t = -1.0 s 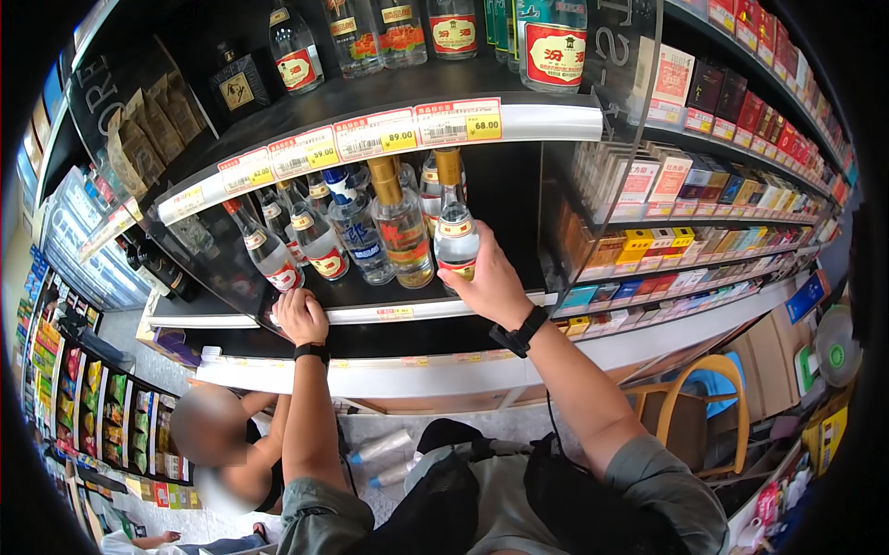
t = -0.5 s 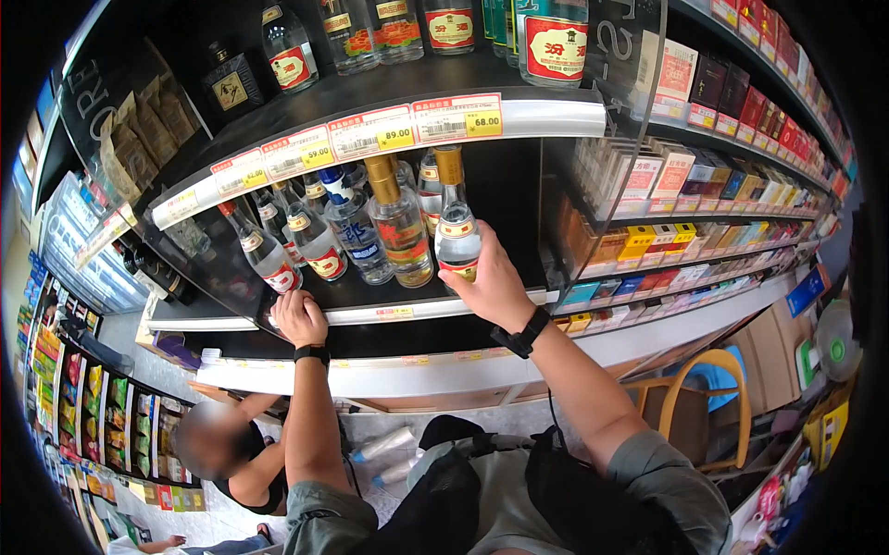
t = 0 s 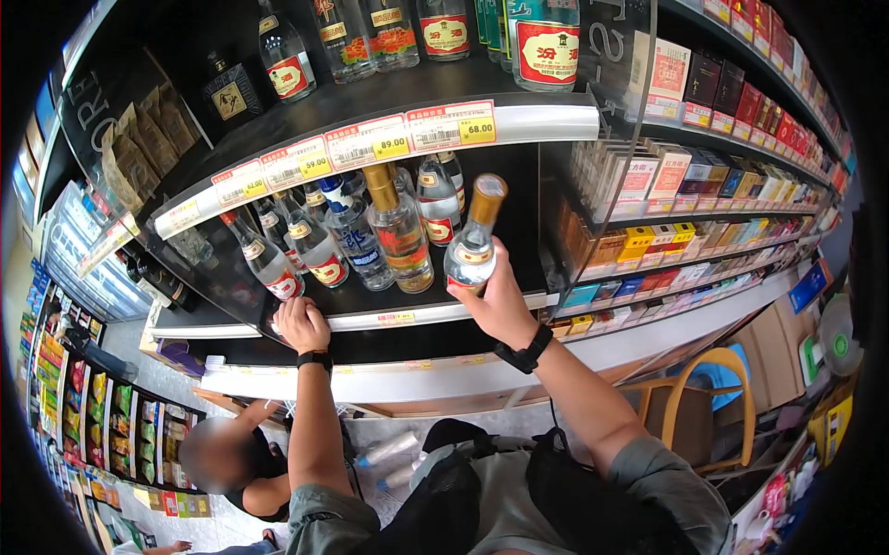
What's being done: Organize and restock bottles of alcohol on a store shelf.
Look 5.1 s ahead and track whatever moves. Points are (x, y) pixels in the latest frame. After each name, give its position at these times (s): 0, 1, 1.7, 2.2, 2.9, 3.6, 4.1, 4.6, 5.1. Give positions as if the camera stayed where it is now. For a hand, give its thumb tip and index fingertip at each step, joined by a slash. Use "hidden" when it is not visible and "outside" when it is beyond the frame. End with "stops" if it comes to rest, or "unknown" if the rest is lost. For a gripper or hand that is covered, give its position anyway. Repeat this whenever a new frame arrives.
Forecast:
clear liquor bottle with red label and gold cap: (471, 253) (595, 334) (639, 55) outside (379, 19) (428, 15) (418, 19) (417, 18) (432, 12)
right hand: (453, 286)/(484, 235) (518, 356)/(597, 280) (616, 78)/outside (392, 14)/outside (374, 42)/(366, 13) (401, 42)/outside (465, 65)/(479, 37) (441, 56)/(396, 28) (486, 39)/(413, 22)

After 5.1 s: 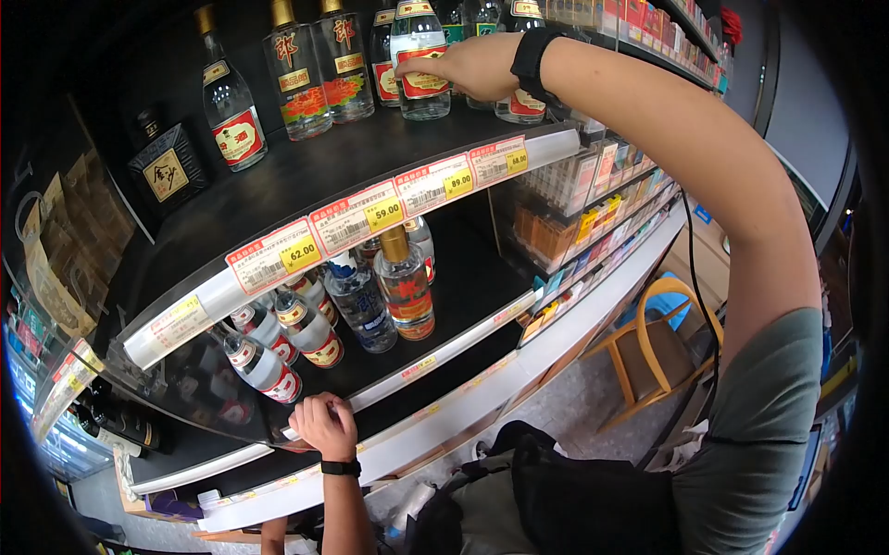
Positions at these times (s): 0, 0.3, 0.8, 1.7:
right hand: (471, 81)/(395, 66) (467, 88)/(398, 68) (454, 97)/(391, 65) (447, 98)/(433, 86)

